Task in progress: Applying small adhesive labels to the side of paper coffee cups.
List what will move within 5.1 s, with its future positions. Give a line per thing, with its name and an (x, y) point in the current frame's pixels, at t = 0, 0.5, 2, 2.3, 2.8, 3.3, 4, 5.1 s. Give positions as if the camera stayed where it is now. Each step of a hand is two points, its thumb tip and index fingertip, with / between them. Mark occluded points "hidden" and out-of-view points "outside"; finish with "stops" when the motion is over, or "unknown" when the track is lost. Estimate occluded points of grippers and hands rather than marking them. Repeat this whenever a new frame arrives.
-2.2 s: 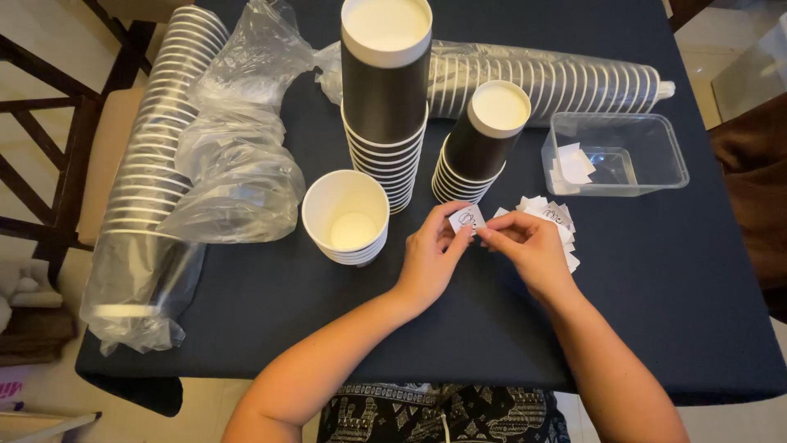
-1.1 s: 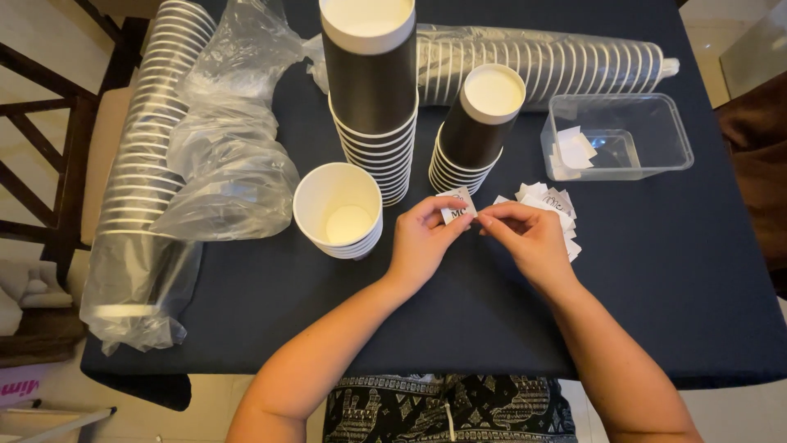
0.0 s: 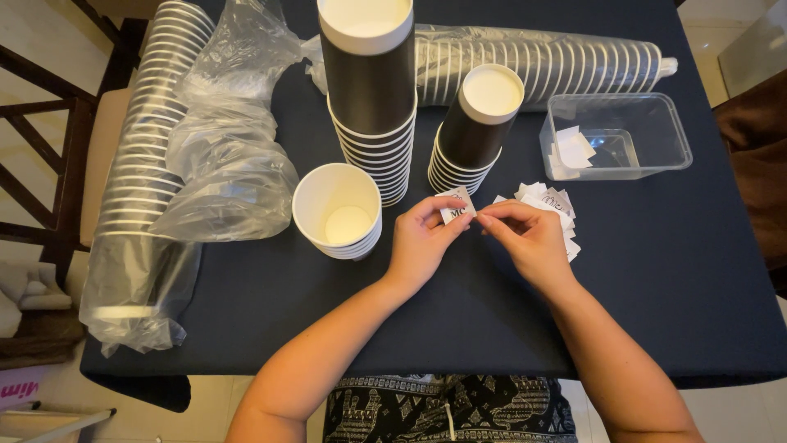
black paper cup: (480, 116) (480, 116) (480, 116) (480, 116) (480, 116) (480, 116) (486, 122) (462, 224)
white MC logo sticker: (455, 206) (456, 205) (468, 206) (468, 205) (487, 213) (576, 141) (540, 33) (569, 310)
white sticker backing paper: hidden hidden (609, 129) (575, 147) stops
left hand: (470, 213)/(463, 198) (471, 214)/(464, 198) (451, 207)/(453, 208) (453, 204)/(451, 208) (478, 226)/(473, 223) (494, 205)/(448, 159) (496, 168)/(447, 120) (463, 234)/(465, 204)
right hand: (480, 219)/(478, 215) (482, 219)/(479, 216) (617, 156)/(611, 150) (602, 159)/(604, 148) (488, 212)/(489, 228) (539, 174)/(570, 152) (457, 125)/(550, 47) (482, 303)/(542, 272)

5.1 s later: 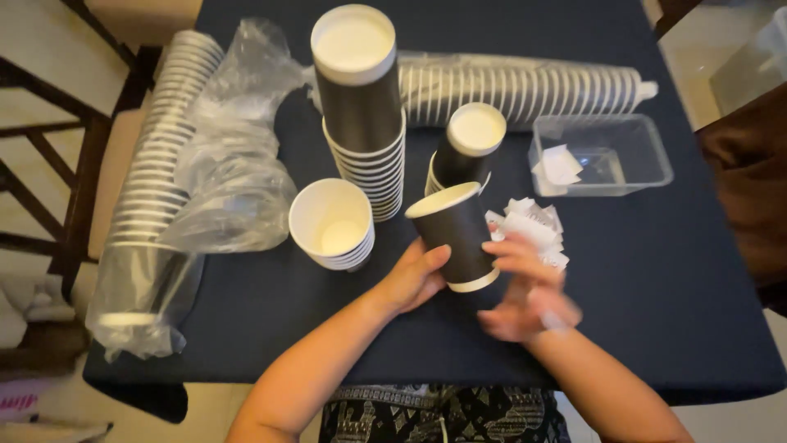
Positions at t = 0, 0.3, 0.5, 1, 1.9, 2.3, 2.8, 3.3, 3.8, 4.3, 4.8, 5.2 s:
black paper cup: (455, 236) (468, 256) (443, 256) (466, 243) (475, 243) (480, 252) stops
white MC logo sticker: (553, 320) (569, 231) (566, 220) (555, 229) (520, 266) (497, 263) (493, 265) (491, 264) (487, 267) (491, 263) stops
left hand: (456, 246)/(460, 218) (470, 281)/(477, 224) (411, 264)/(476, 241) (428, 221)/(472, 210) (444, 233)/(466, 218) (457, 237)/(465, 218) (461, 246)/(476, 230) (468, 252)/(476, 229) (488, 277)/(477, 232) (491, 278)/(477, 229) (493, 283)/(477, 230) (496, 295)/(469, 228)
right hand: (471, 313)/(528, 283) (599, 239)/(569, 225) (572, 219)/(559, 221) (576, 225)/(549, 227) (536, 246)/(525, 265) (498, 247)/(499, 262) (494, 253)/(499, 266) (491, 253)/(500, 265) (489, 254)/(497, 263) (492, 251)/(512, 250) (475, 267)/(526, 271) (467, 268)/(515, 277)

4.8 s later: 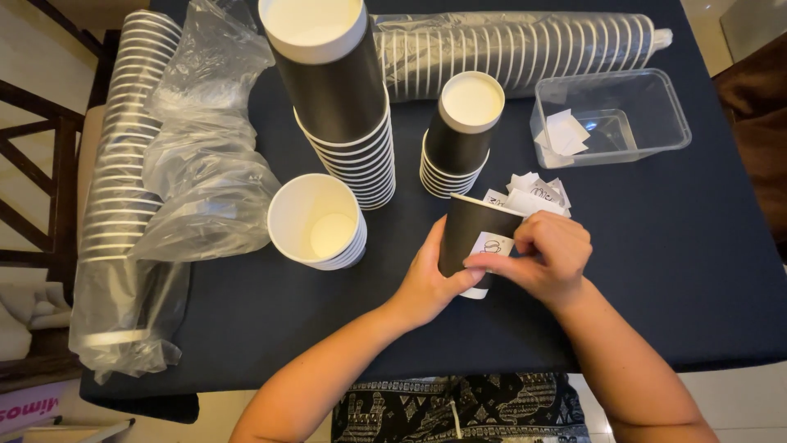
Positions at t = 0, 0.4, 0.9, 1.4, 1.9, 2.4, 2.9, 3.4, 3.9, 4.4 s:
black paper cup: (476, 244) (475, 243) (472, 242) (475, 241) (472, 238) (473, 238) (470, 233) (264, 231) (281, 196) (306, 213)
white MC logo sticker: (491, 250) (490, 249) (487, 250) (485, 245) (473, 235) (474, 238) (481, 266) (413, 251) (328, 233) hidden
left hand: (490, 271)/(470, 213) (494, 284)/(460, 211) (493, 281)/(456, 210) (488, 277)/(473, 233) (479, 265)/(474, 241) (481, 269)/(474, 244) (486, 297)/(455, 201) (335, 255)/(247, 240) (349, 230)/(216, 227) (357, 296)/(199, 276)
right hand: (469, 256)/(525, 256) (460, 258)/(513, 263) (462, 245)/(514, 261) (469, 240)/(527, 264) (471, 247)/(528, 272) (480, 236)/(528, 268) (554, 170)/(569, 207) (505, 226)/(519, 203) (504, 188)/(522, 175) (537, 180)/(538, 177)

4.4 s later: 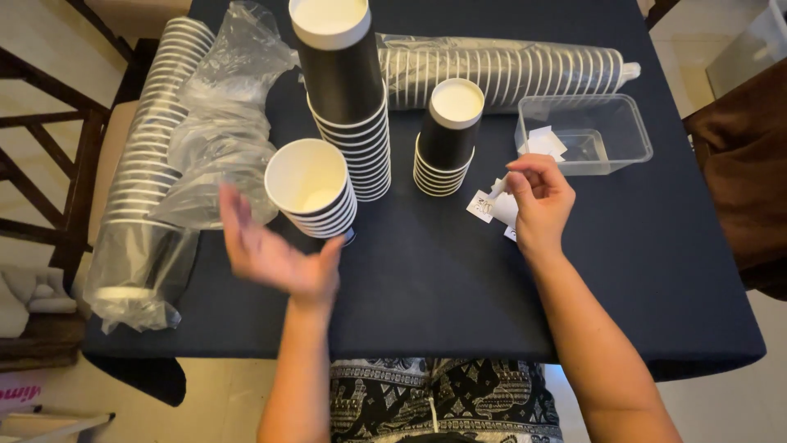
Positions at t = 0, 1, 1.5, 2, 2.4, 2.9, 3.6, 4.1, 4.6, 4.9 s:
white MC logo sticker: (500, 187) (427, 202) (427, 202) (429, 202) (429, 203) (429, 202) (437, 206) (449, 199) (441, 195) (442, 197)
left hand: (348, 238)/(221, 206) (442, 207)/(437, 186) (445, 213)/(436, 190) (447, 213)/(439, 193) (447, 214)/(439, 191) (446, 211)/(439, 190) (449, 211)/(443, 190) (451, 210)/(454, 189) (440, 205)/(453, 189) (452, 212)/(455, 190)
right hand: (510, 168)/(512, 166) (450, 207)/(452, 199) (451, 209)/(452, 206) (451, 209)/(451, 210) (453, 210)/(452, 209) (453, 209)/(452, 209) (453, 208)/(455, 207) (455, 205)/(455, 202) (454, 207)/(454, 206) (457, 208)/(454, 210)

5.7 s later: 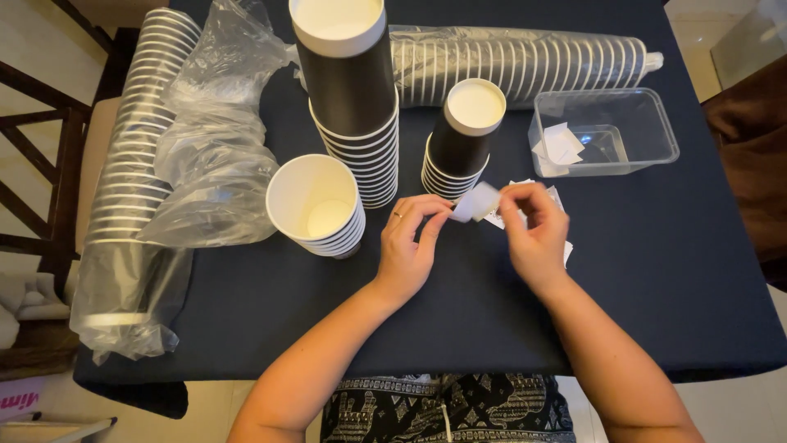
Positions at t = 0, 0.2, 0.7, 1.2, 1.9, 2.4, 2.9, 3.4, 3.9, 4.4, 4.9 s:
black paper cup: (465, 127) (465, 127) (465, 127) (465, 127) (470, 126) (473, 136) (592, 108) (488, 194) (449, 224) (465, 230) (471, 219)
white MC logo sticker: (466, 208) (462, 212) (485, 228) (487, 233) (504, 36) (510, 51) outside (532, 228) (474, 272) (532, 190) (545, 206)
white sticker backing paper: (486, 198) (551, 150) (583, 134) stops
left hand: (445, 211)/(447, 213) (434, 208)/(444, 213) (461, 225)/(467, 228) (465, 231)/(472, 231) (487, 169)/(423, 115) (489, 187)/(442, 130) (486, 185)/(439, 127) (426, 251)/(475, 241) (448, 225)/(448, 203) (448, 227)/(455, 198) (445, 233)/(437, 201)
right hand: (502, 198)/(502, 203) (570, 163)/(564, 168) (511, 185)/(493, 192) (483, 230)/(485, 234) (428, 138)/(528, 55) (442, 134)/(530, 63) (583, 105)/outside (451, 240)/(539, 219) (444, 289)/(490, 266) (489, 234)/(536, 201) (462, 245)/(552, 208)

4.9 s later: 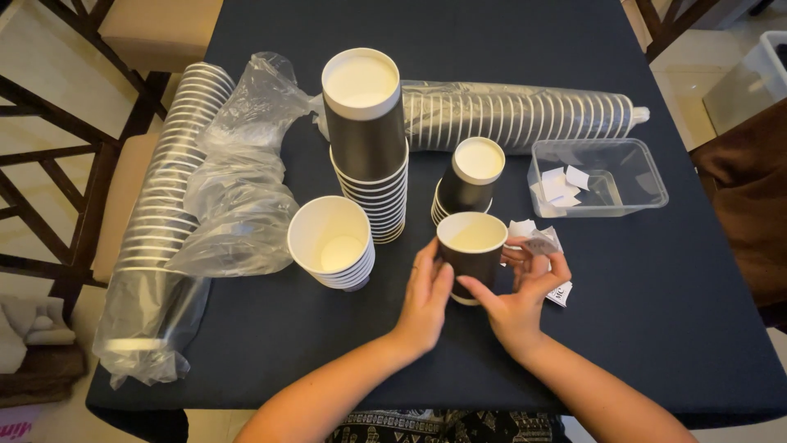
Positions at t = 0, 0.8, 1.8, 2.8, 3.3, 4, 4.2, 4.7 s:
black paper cup: (471, 256) (459, 259) (455, 265) stops
white MC logo sticker: (541, 245) (524, 254) (507, 264) stops
left hand: (446, 268)/(439, 238) (468, 276)/(442, 236) stops
right hand: (463, 281)/(547, 247) (519, 277)/(533, 257) (512, 283)/(515, 264) stops

